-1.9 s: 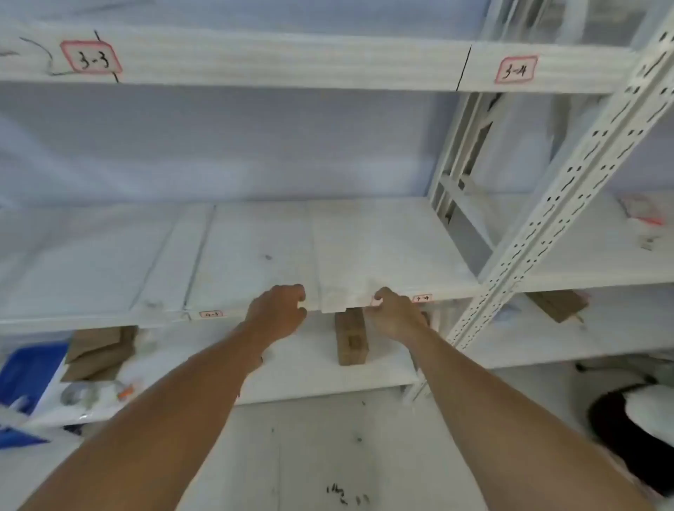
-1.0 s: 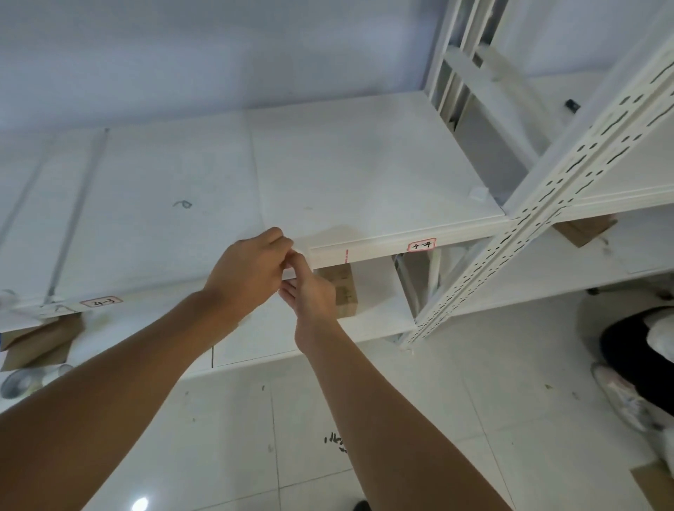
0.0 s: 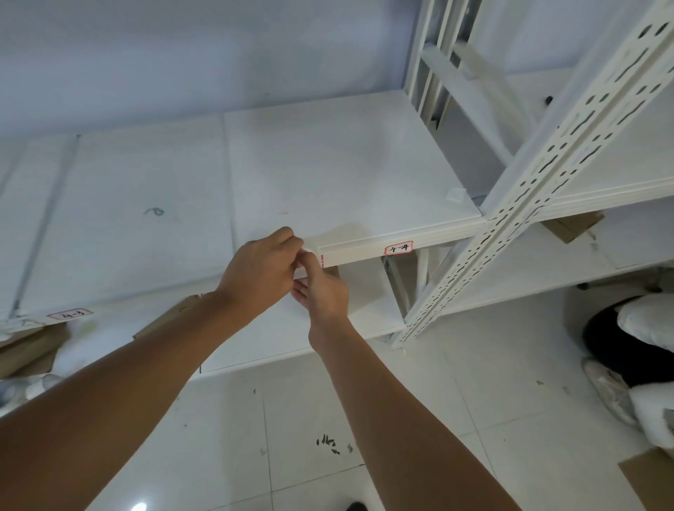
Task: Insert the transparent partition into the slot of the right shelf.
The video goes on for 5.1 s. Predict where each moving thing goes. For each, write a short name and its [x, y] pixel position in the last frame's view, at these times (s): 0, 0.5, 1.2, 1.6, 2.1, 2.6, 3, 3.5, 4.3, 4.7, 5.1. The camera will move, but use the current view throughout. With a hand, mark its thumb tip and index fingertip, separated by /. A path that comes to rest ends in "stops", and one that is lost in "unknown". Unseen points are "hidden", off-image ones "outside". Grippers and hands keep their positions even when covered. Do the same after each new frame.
transparent partition: [139, 209] [139, 209] [128, 205] [112, 183] [254, 87] [285, 61] [270, 70] [270, 61] [268, 59] [262, 61] [272, 57]
left hand: [280, 264]/[286, 263] [284, 262]/[288, 262] [131, 285]/[143, 306] [136, 253]/[141, 268] [272, 169]/[275, 193] [296, 146]/[287, 170] [292, 160]/[281, 183] [291, 160]/[280, 185] [288, 162]/[279, 187] [283, 161]/[274, 188] [291, 177]/[284, 193]
right hand: [295, 256]/[291, 273] [296, 251]/[293, 269] [227, 272]/[215, 268] [245, 265]/[236, 265] [306, 230]/[313, 241] [304, 226]/[314, 243] [308, 231]/[317, 244] [313, 232]/[318, 244] [303, 226]/[314, 239] [304, 234]/[304, 238] [307, 247]/[307, 255]

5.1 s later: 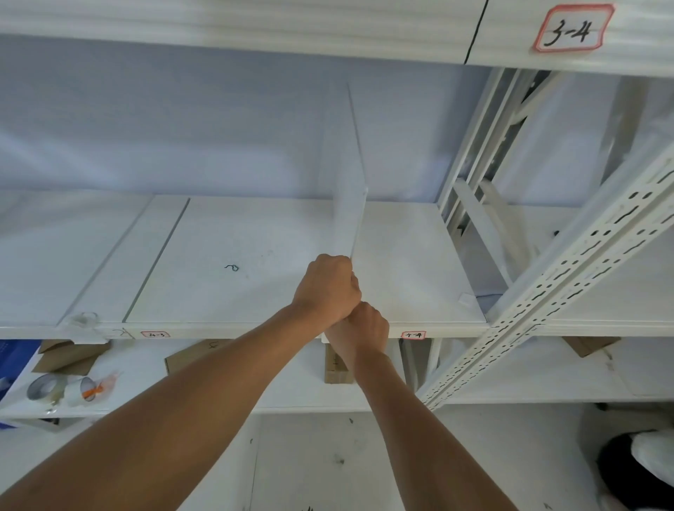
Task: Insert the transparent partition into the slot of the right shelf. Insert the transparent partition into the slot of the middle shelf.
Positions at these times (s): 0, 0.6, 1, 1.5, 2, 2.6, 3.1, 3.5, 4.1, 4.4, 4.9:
transparent partition: [349, 198] [346, 206] [346, 205] [345, 204] [343, 206] [340, 212] [343, 209] [350, 217] stops
left hand: [345, 273]/[340, 287] [344, 279]/[338, 294] [341, 281]/[336, 299] [341, 277]/[334, 296] [341, 283]/[337, 303] [339, 281]/[332, 306] [338, 282]/[332, 306] [242, 299]/[223, 295] outside outside outside
right hand: [344, 322]/[343, 329] [338, 321]/[343, 327] [332, 319]/[341, 325] [343, 314]/[342, 318] [342, 318]/[342, 324] [335, 338]/[342, 319] [335, 326]/[344, 321] [292, 349]/[317, 341] outside/[20, 99] outside outside

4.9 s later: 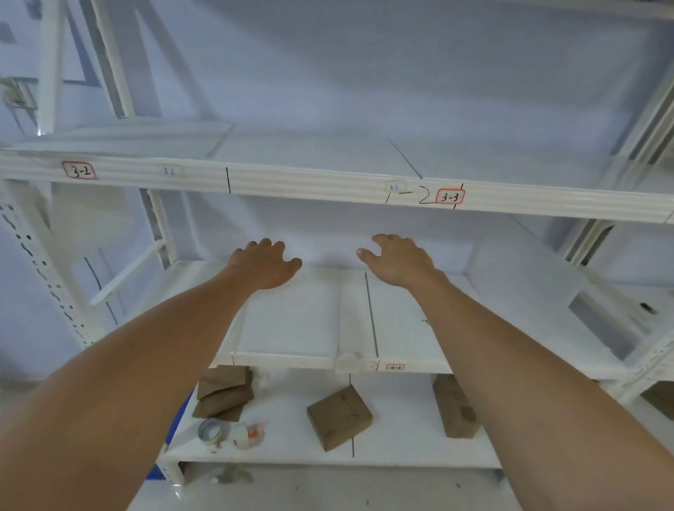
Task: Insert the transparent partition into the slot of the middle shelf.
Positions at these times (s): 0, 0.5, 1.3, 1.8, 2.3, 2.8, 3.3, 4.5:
white plastic slot clip: [351, 362] [351, 362] [352, 363] [360, 362] [367, 363] [373, 362] [373, 362] [365, 360]
left hand: [296, 258]/[279, 248] [323, 341]/[323, 329] [345, 356]/[347, 358] [353, 354]/[356, 356] [362, 355]/[363, 356] [369, 355]/[369, 356] [368, 357]/[366, 358] [289, 349]/[289, 362]
right hand: [361, 248]/[375, 236] [365, 336]/[381, 340] [341, 372]/[338, 373] [353, 366]/[346, 370] [365, 365]/[358, 369] [370, 366]/[364, 371] [372, 366]/[364, 370] [327, 366]/[322, 356]

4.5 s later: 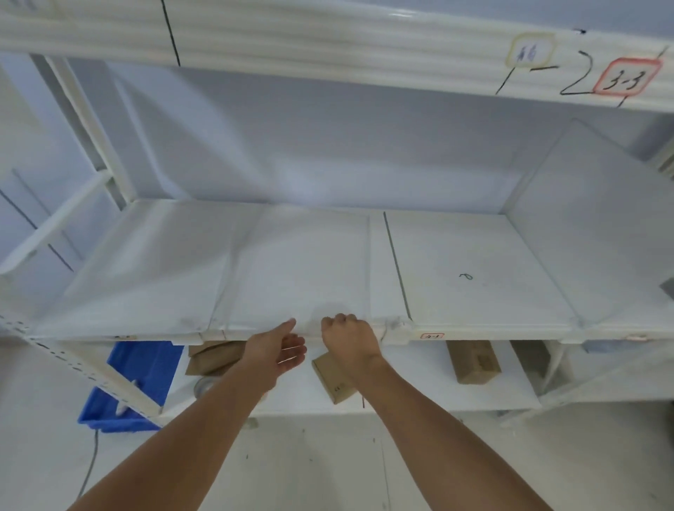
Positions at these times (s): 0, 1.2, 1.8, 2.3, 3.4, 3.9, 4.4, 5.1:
transparent partition: [300, 269] [422, 201] [426, 204] [426, 205] [417, 209] [420, 209] [421, 215] [425, 217]
left hand: [298, 324]/[298, 340] [428, 269]/[417, 279] [427, 276]/[417, 286] [424, 272]/[418, 285] [412, 280]/[404, 298] [410, 282]/[404, 304] [416, 286]/[415, 314] [414, 287]/[410, 311]
right hand: [349, 343]/[342, 330] [410, 301]/[411, 315] [408, 298]/[419, 319] [407, 306]/[415, 319] [409, 315]/[419, 331] [411, 321]/[419, 334] [406, 319]/[410, 323] [393, 332]/[400, 323]

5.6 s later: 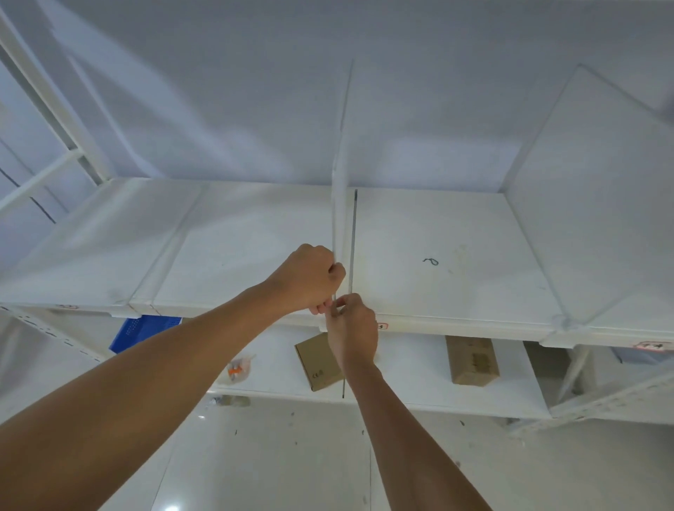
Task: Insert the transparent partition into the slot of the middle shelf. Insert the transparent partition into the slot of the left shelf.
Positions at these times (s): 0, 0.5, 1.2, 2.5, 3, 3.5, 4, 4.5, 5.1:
white plastic slot clip: [124, 310] [124, 310] [124, 310] [124, 310] [124, 310] [124, 310] [122, 301] [135, 301] [156, 302]
left hand: [333, 264]/[323, 295] [331, 263]/[325, 297] [336, 266]/[322, 290] outside outside [63, 327]/[61, 327] [92, 303]/[99, 294] [102, 306]/[111, 298] [127, 310]/[130, 300]
right hand: [328, 298]/[337, 307] [333, 302]/[336, 307] [328, 295]/[343, 317] outside outside/[10, 156] [95, 337]/[109, 344] [104, 310]/[110, 312] [116, 309]/[125, 313] [137, 310]/[142, 318]

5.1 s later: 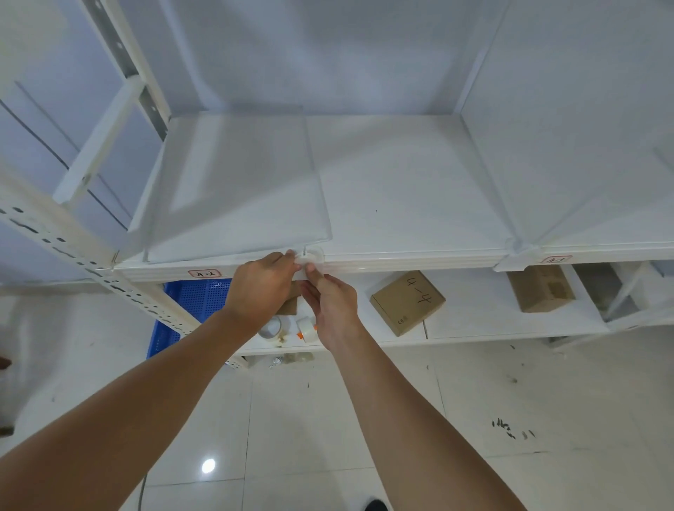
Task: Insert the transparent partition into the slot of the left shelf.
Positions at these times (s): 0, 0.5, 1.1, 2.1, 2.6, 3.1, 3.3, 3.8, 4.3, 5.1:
transparent partition: [237, 181] [237, 181] [237, 181] [220, 174] [226, 171] [244, 107] [274, 85] [314, 85] [303, 77] [306, 76]
left hand: [300, 269]/[286, 258] [250, 251]/[258, 271] [204, 252]/[216, 271] [153, 231]/[138, 245] [167, 216]/[190, 247] [211, 148]/[221, 173] [253, 127]/[253, 159] [313, 139]/[295, 162] [294, 141]/[276, 165] [299, 130]/[280, 157]
right hand: [306, 269]/[301, 277] [312, 266]/[327, 273] [253, 260]/[271, 238] [290, 213]/[301, 224] [314, 208]/[308, 215] [298, 226]/[320, 220] [294, 221]/[322, 240] [312, 237]/[321, 256] [297, 229]/[316, 240] [310, 225]/[316, 250]

